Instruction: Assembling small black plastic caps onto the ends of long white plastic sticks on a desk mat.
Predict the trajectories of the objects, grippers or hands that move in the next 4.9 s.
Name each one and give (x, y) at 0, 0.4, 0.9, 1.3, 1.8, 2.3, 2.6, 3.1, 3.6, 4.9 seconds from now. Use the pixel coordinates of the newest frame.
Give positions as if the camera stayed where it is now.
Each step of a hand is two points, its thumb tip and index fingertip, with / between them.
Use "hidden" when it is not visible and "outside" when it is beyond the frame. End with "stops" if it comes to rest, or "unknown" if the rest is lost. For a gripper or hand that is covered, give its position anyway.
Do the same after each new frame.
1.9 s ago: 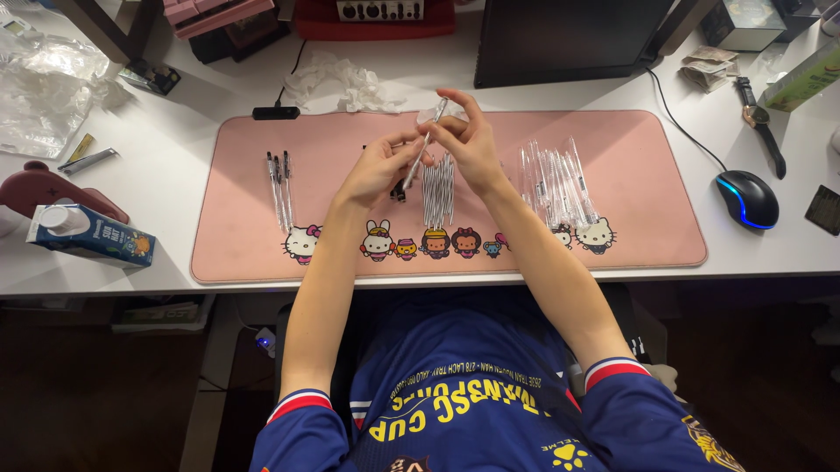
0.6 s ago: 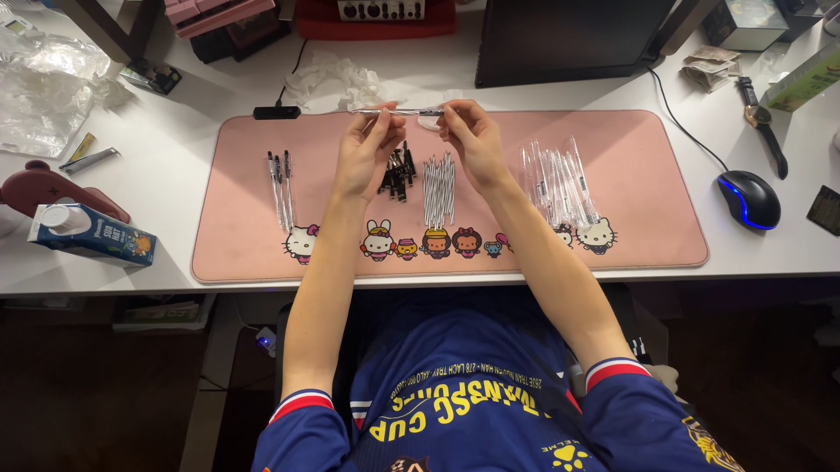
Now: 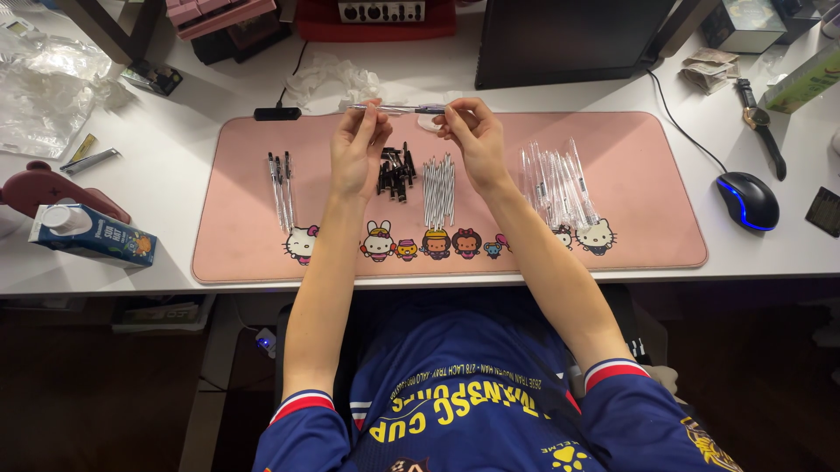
clear pen with black cap: (400, 109) (406, 106) (422, 95) (441, 127) (412, 122) (279, 172) (295, 176) (285, 174) stops
clear plastic pen barrel: hidden hidden hidden hidden hidden hidden hidden hidden (580, 174) (593, 141)
left hand: (370, 108)/(375, 100) (369, 108)/(373, 101) (352, 105)/(357, 101) (422, 148)/(420, 140) (367, 164)/(367, 157) (250, 203)/(245, 202) (267, 201)/(262, 198) (256, 185)/(250, 189) (285, 175)/(278, 186) (284, 176)/(278, 187)
right hand: (448, 109)/(449, 106) (456, 105)/(457, 102) (478, 96)/(478, 93) (469, 98)/(464, 97) (442, 116)/(435, 103) (442, 119)/(434, 109) (442, 120)/(433, 110) (497, 135)/(500, 128) (577, 161)/(591, 169) (590, 145)/(607, 148)

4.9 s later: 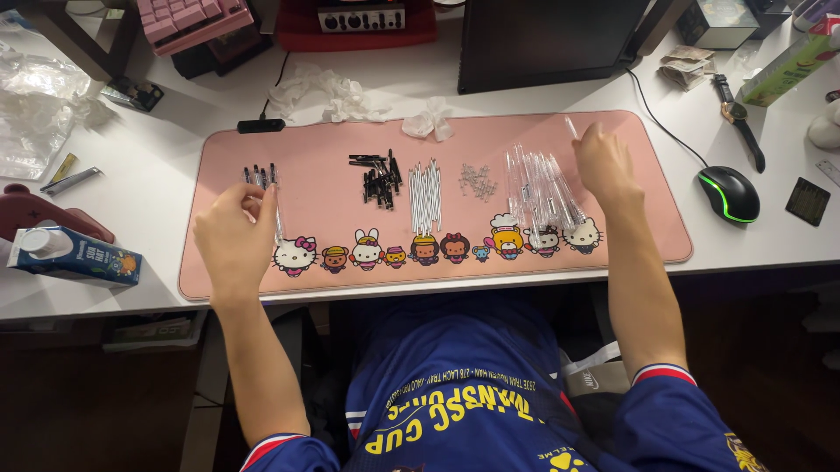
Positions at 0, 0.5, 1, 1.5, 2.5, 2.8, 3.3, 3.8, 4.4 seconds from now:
clear plastic pen barrel: (577, 142) (481, 124) (385, 132) (382, 113) (416, 117) (420, 119) (429, 113) (442, 111) (444, 117)
small crumpled white tissue: (428, 119) (428, 119) (428, 119) (420, 121) (423, 121) (419, 125) (424, 123) (435, 122) (456, 107)
left hand: (269, 189)/(265, 200) (398, 145)/(401, 144) (368, 110)/(379, 113) (383, 126)/(384, 109) (410, 128)/(407, 134) (412, 130)/(412, 140) (426, 143)/(414, 140) (433, 145)/(421, 136) (426, 142)/(427, 148)
right hand: (574, 146)/(592, 148) (476, 117)/(474, 109) (414, 117)/(414, 108) (429, 126)/(425, 110) (412, 126)/(412, 124) (407, 129)/(410, 133) (418, 122)/(416, 133) (424, 115)/(425, 120) (449, 102)/(446, 102)

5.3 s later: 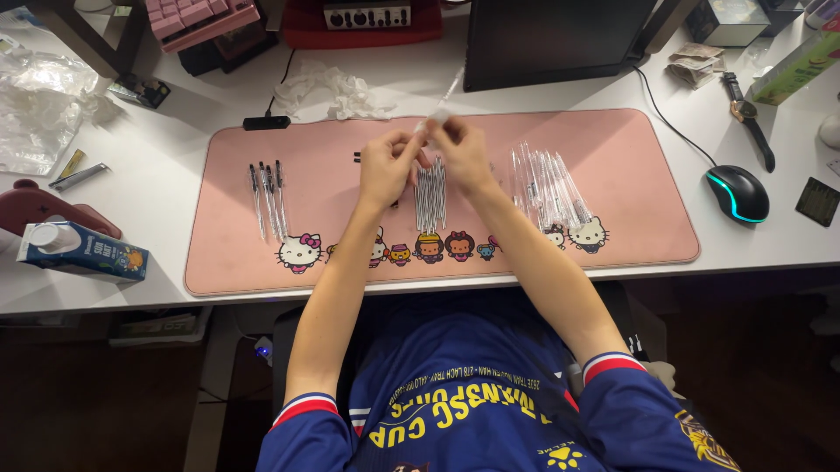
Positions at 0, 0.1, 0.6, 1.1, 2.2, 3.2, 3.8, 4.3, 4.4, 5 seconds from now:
clear plastic pen barrel: (441, 105) (440, 105) (445, 121) (449, 108) (437, 120) (413, 123) (423, 133) (442, 119) stops
small crumpled white tissue: (434, 121) (433, 121) (467, 104) (452, 111) (468, 106) (444, 111) (439, 118) (450, 114) (444, 117) (439, 120)
left hand: (423, 133)/(428, 144) (422, 132)/(426, 143) (429, 138)/(432, 143) (431, 139)/(430, 146) (430, 135)/(425, 128) (409, 127)/(403, 96) (425, 134)/(414, 128) (428, 136)/(433, 148) stops
right hand: (422, 119)/(424, 127) (418, 121)/(422, 130) (457, 97)/(453, 101) (441, 109)/(438, 111) (458, 101)/(454, 107) (432, 110)/(429, 108) (422, 122)/(425, 126) (438, 106)/(434, 119) (433, 112)/(433, 120) (426, 120)/(423, 126)

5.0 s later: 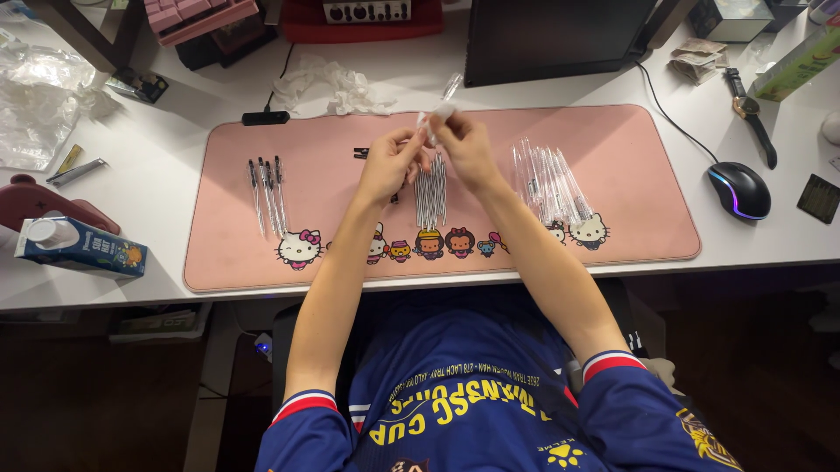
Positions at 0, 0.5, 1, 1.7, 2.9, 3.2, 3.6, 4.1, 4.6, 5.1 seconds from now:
clear plastic pen barrel: (437, 110) (441, 120) (443, 114) (442, 116) (447, 116) (409, 93) (400, 85) (377, 114) (387, 116) (389, 118)
small crumpled white tissue: (438, 115) (465, 101) (457, 105) (450, 108) (480, 91) (478, 84) (445, 92) (435, 87) stops
left hand: (426, 129)/(433, 142) (431, 133)/(438, 147) (429, 134)/(437, 145) (430, 136)/(431, 147) (435, 142)/(428, 145) (404, 116)/(406, 129) (388, 111)/(394, 112) (376, 105)/(382, 102) (384, 110)/(392, 109) (388, 110)/(394, 108)
right hand: (425, 116)/(422, 122) (457, 94)/(447, 101) (447, 99)/(439, 107) (444, 100)/(436, 107) (469, 90)/(461, 95) (466, 86)/(464, 82) (439, 102)/(449, 81) (459, 124)/(467, 122) (468, 184)/(479, 176) (475, 177)/(477, 171)

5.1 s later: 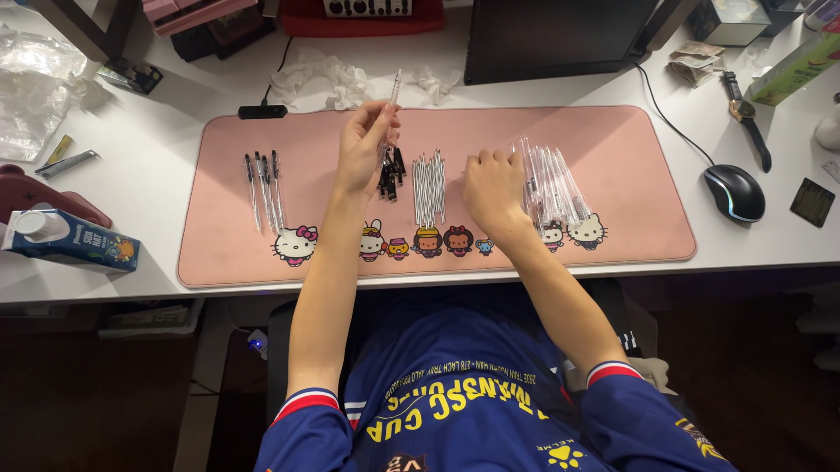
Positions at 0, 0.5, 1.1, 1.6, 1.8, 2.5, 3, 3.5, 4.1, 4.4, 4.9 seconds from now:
clear plastic pen barrel: (390, 114) (388, 116) (385, 116) (396, 112) (386, 103) (390, 108) (399, 108) (412, 112) (422, 118) stops
small clear pen tip: hidden hidden (457, 165) (447, 113) (453, 97) (458, 110) (455, 112) (458, 113) (465, 105) stops
left hand: (389, 106)/(395, 105) (385, 104)/(396, 105) (375, 105)/(384, 104) (375, 105)/(379, 100) (369, 104)/(370, 97) (380, 107)/(375, 101) (385, 108)/(379, 102) (402, 115)/(398, 110) (414, 124)/(406, 119) (416, 126)/(408, 120) (423, 132)/(412, 124)
right hand: (475, 176)/(477, 170) (473, 177)/(480, 169) (460, 172)/(463, 164) (449, 117)/(449, 109) (452, 104)/(453, 92) (461, 109)/(462, 105) (459, 110)/(460, 107) (461, 108)/(460, 107) (472, 103)/(465, 100) (472, 106)/(466, 97) (472, 108)/(467, 93)

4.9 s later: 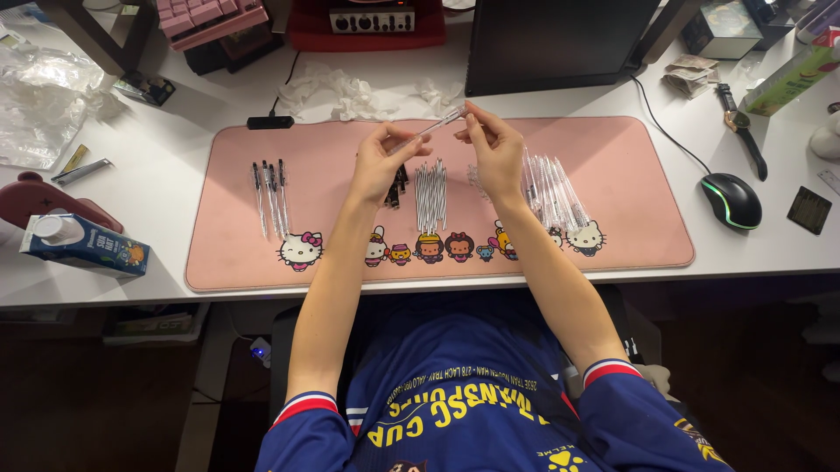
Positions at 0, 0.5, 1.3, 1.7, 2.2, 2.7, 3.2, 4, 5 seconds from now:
clear plastic pen barrel: (427, 131) (436, 150) (363, 134) (352, 151) (353, 151) (354, 151) (346, 158) (390, 141) hidden
thin white pen refill: hidden hidden hidden hidden hidden hidden hidden (439, 134) (392, 110)
left hand: (425, 141)/(414, 134) (447, 163)/(443, 151) (369, 147)/(363, 145) (354, 158)/(347, 160) (354, 159)/(348, 160) (355, 160)/(348, 161) (345, 166)/(341, 166) (392, 139)/(400, 141) (393, 136)/(395, 140)
right hand: (471, 119)/(467, 104) (454, 125)/(456, 115) (444, 168)/(459, 172) (445, 178)/(459, 180) (444, 179)/(453, 179) (445, 181)/(456, 180) (447, 181)/(458, 185) (435, 129)/(440, 134) (438, 108)/(437, 107)

